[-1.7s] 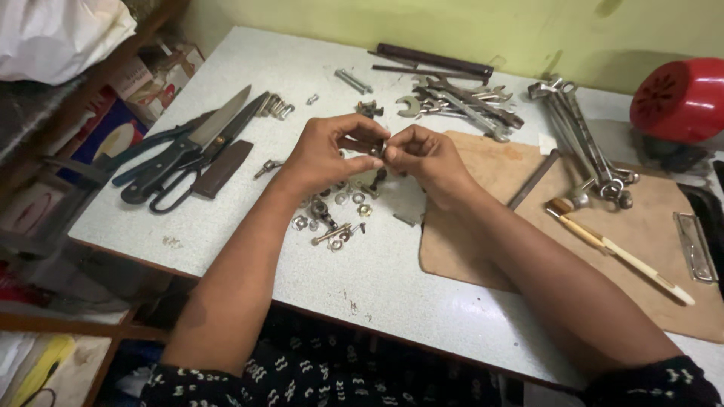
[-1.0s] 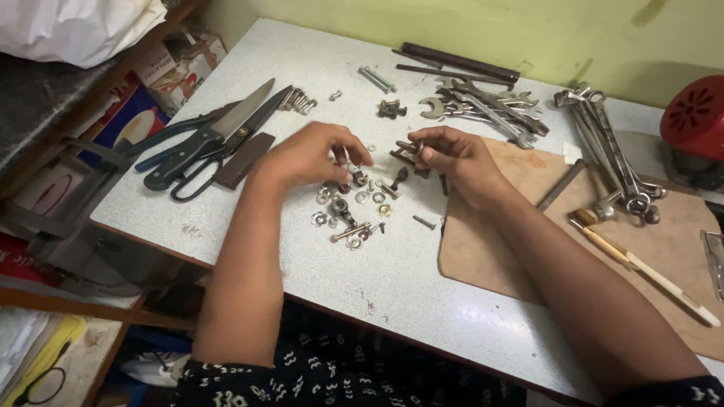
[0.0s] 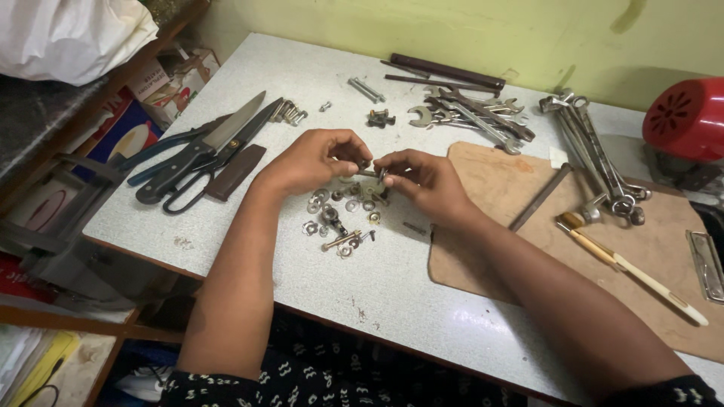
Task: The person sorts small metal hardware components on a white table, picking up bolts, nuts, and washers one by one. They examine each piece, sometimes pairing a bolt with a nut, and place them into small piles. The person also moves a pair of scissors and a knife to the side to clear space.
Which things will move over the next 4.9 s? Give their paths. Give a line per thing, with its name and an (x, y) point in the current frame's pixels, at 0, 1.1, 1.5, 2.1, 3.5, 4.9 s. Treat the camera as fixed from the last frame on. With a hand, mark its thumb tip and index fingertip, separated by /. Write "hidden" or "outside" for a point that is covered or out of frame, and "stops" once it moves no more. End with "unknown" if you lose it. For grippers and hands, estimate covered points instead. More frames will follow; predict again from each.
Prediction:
dark bolt with washer: (376, 174) (387, 158) stops
small brass nut: hidden (355, 188) (356, 187) (363, 148) (374, 149) (372, 150)
steel flange nut: (358, 170) (345, 173) (341, 175) hidden hidden hidden
left hand: (358, 170)/(368, 161) (336, 181)/(351, 171) (350, 198)/(356, 185) (364, 156)/(366, 142) (369, 159)/(372, 146) (371, 161)/(373, 143)
right hand: (383, 182)/(376, 164) (396, 166)/(395, 151) (399, 161)/(396, 146) (396, 164)/(389, 149) stops

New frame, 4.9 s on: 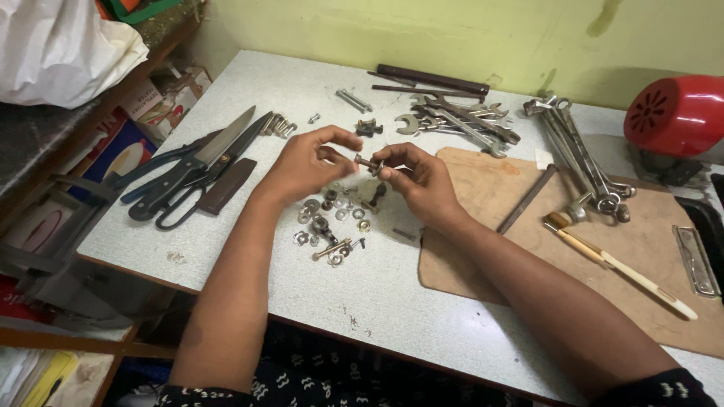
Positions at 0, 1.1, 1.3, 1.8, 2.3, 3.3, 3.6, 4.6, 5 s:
left hand: (356, 170)/(358, 152) (357, 175)/(362, 145) (358, 177)/(359, 152) (358, 176)/(362, 154) (361, 162)/(357, 161) (367, 161)/(364, 152) (364, 150)/(359, 156) (372, 167)/(365, 134) (372, 181)/(368, 130)
right hand: (382, 173)/(378, 158) (380, 173)/(376, 158) (378, 175)/(374, 159) (379, 173)/(374, 158) (379, 172)/(375, 157) (379, 173)/(388, 154) (380, 170)/(385, 157) (386, 166)/(394, 160) (387, 165)/(394, 158)

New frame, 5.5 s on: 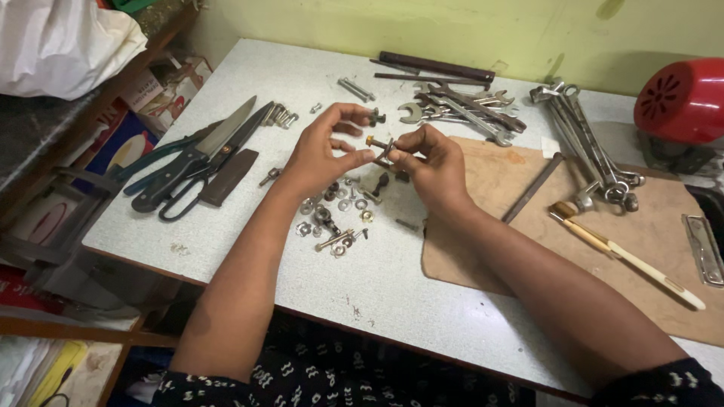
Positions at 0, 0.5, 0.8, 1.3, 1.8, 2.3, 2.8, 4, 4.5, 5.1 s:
dark bolt with washer: (384, 146) (386, 152) (383, 144) (385, 146) (309, 99) (334, 130) stops
small brass nut: (370, 140) (377, 151) (370, 142) (373, 145) (348, 139) (328, 135) (323, 141) stops
pile of washers, nuts and bolts: (339, 205) (339, 205) (339, 205) (339, 205) (339, 205) (339, 205) (339, 205) (339, 205) (346, 209) (324, 216)
left hand: (373, 156)/(369, 122) (382, 162)/(377, 144) (374, 150)/(370, 138) (377, 151)/(376, 137) (302, 113)/(299, 103) (334, 140)/(328, 132) (315, 125)/(307, 114) (301, 176)/(276, 152) (333, 199)/(328, 163) (323, 269)/(306, 263)
right hand: (392, 155)/(401, 150) (395, 149)/(388, 142) (394, 149)/(394, 141) (397, 147)/(396, 146) (410, 137)/(407, 136) (400, 145)/(397, 143) (406, 166)/(404, 158) (396, 158)/(392, 144) (364, 182)/(373, 151) (341, 262)/(338, 244)

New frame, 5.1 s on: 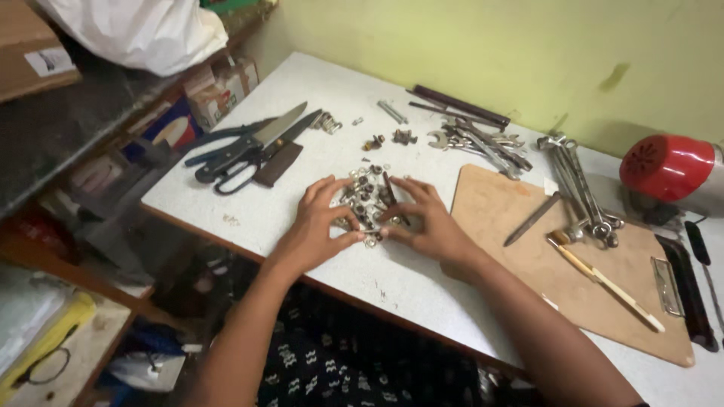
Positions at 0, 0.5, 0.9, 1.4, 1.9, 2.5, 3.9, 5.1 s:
long brass bolt with nut: (371, 233) (398, 183) (403, 177) (404, 175) (403, 177) (401, 176) (403, 178) (380, 107)
left hand: (363, 241)/(350, 234) (395, 184)/(388, 176) (402, 176)/(392, 168) (403, 178)/(393, 170) (400, 181)/(392, 172) (400, 183)/(393, 173) (397, 190)/(394, 171) (357, 152)/(352, 151)
right hand: (381, 236)/(380, 223) (411, 192)/(411, 193) (418, 178)/(412, 183) (410, 198)/(420, 168) (413, 185)/(409, 176) (416, 178)/(412, 180) (419, 182)/(418, 179) (390, 112)/(390, 111)

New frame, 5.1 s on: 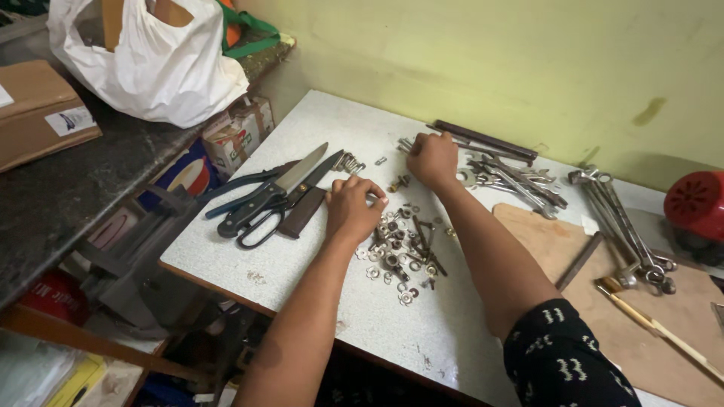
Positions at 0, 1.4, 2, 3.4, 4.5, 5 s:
long brass bolt: hidden (342, 165) (340, 164) (380, 148) stops
left hand: (387, 201)/(380, 200) (345, 199)/(319, 162) (344, 198)/(319, 165) (345, 193)/(332, 173) stops
right hand: (416, 153)/(416, 152) (345, 179)/(347, 161) (339, 175)/(347, 156) (412, 157)/(421, 149) (365, 159)/(358, 151) (371, 156)/(370, 154)

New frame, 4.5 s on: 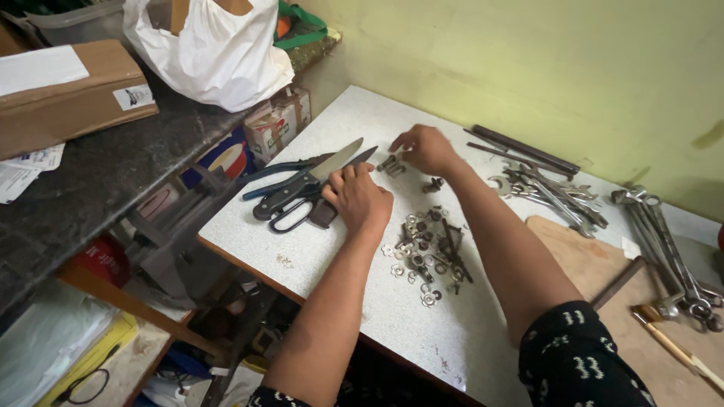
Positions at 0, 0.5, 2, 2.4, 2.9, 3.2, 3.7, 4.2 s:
dark bolt with washer: (434, 184) (434, 184) (434, 184) (437, 193) (392, 189) stops
left hand: (377, 189)/(370, 170) (379, 189)/(371, 170) (381, 190)/(372, 172) (383, 190)/(372, 171) (370, 184)/(368, 162) (387, 190)/(381, 175) (386, 200)/(386, 179) (379, 195)/(387, 177)
right hand: (400, 157)/(394, 148) (406, 155)/(405, 153) (482, 185)/(465, 154) (447, 200)/(436, 178) (395, 203)/(386, 181) (442, 163)/(430, 151) (424, 176)/(423, 171) (403, 163)/(397, 157)

